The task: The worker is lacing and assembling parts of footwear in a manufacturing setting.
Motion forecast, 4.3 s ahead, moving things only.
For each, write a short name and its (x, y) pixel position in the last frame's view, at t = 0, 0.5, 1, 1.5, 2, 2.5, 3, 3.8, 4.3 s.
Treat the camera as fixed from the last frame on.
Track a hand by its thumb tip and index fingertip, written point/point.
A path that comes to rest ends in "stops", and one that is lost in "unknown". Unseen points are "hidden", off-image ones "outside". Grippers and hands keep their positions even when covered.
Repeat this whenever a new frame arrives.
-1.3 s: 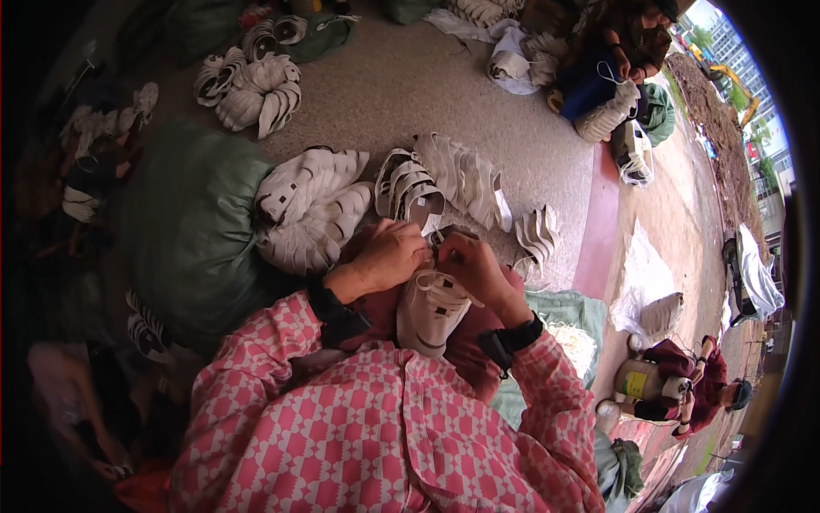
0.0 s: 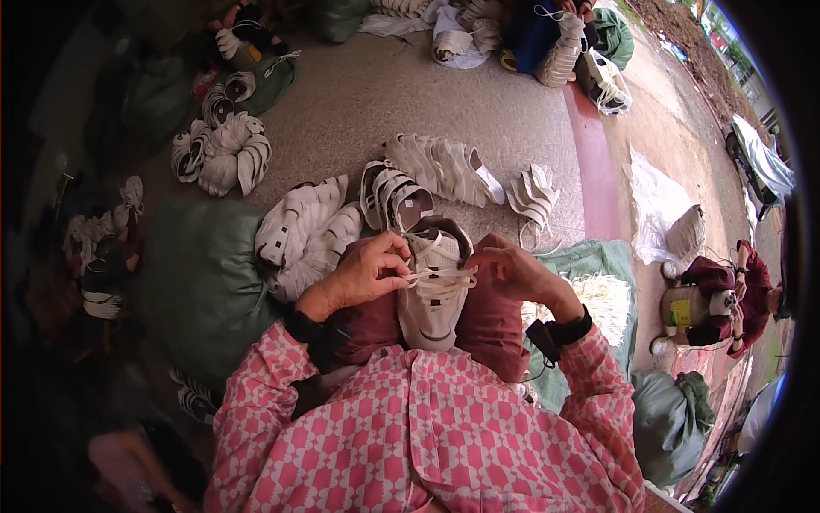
laced white shoe upper: (433, 289) (434, 289) (433, 286) (454, 291) (461, 306) (469, 288) (513, 305) (506, 310) (438, 273)
stack of unlaced white shoe uppers: hidden hidden hidden hidden (415, 269) (376, 308) (376, 308) (379, 247) (291, 181)
left hand: (406, 289)/(402, 277) (411, 295)/(409, 282) (400, 241)/(400, 227) (424, 228)/(418, 237) (443, 243)/(434, 240) (436, 226)/(448, 221) (437, 231)/(441, 211) (366, 193)/(364, 169) (237, 188)/(268, 170)
right hand: (489, 280)/(471, 268) (478, 282)/(475, 270) (474, 224)/(473, 223) (503, 274)/(492, 242) (517, 281)/(516, 254) (504, 253)/(496, 232) (541, 284)/(533, 259) (547, 277)/(528, 249) (456, 218)/(465, 211)

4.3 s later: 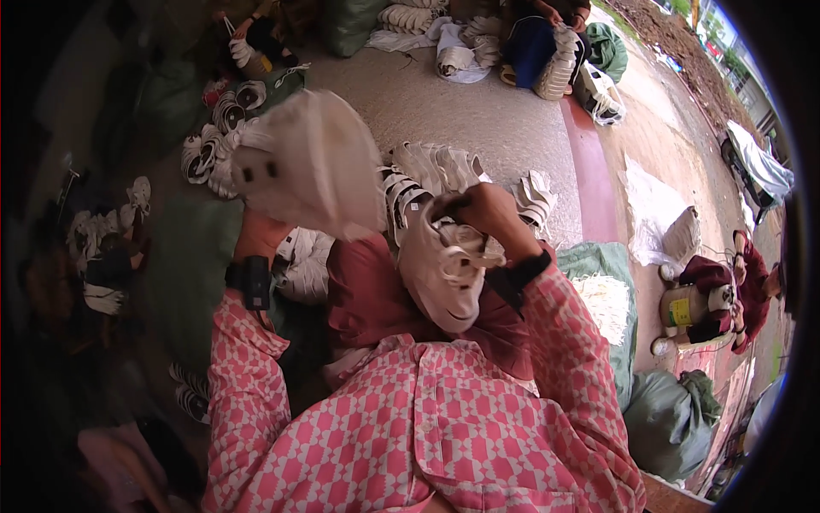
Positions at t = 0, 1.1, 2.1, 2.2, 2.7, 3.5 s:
stack of unlaced white shoe uppers: (311, 164) (457, 269) (453, 260) (451, 259) (469, 266) hidden
left hand: (254, 175)/(286, 160) (419, 213)/(408, 202) (431, 232)/(424, 229) (428, 232)/(421, 229) (418, 231)/(412, 223) unknown
right hand: (460, 212)/(469, 207) (437, 208)/(436, 199) (446, 221)/(454, 201) (439, 224)/(450, 201) (459, 230)/(458, 216) (516, 313)/(514, 311)

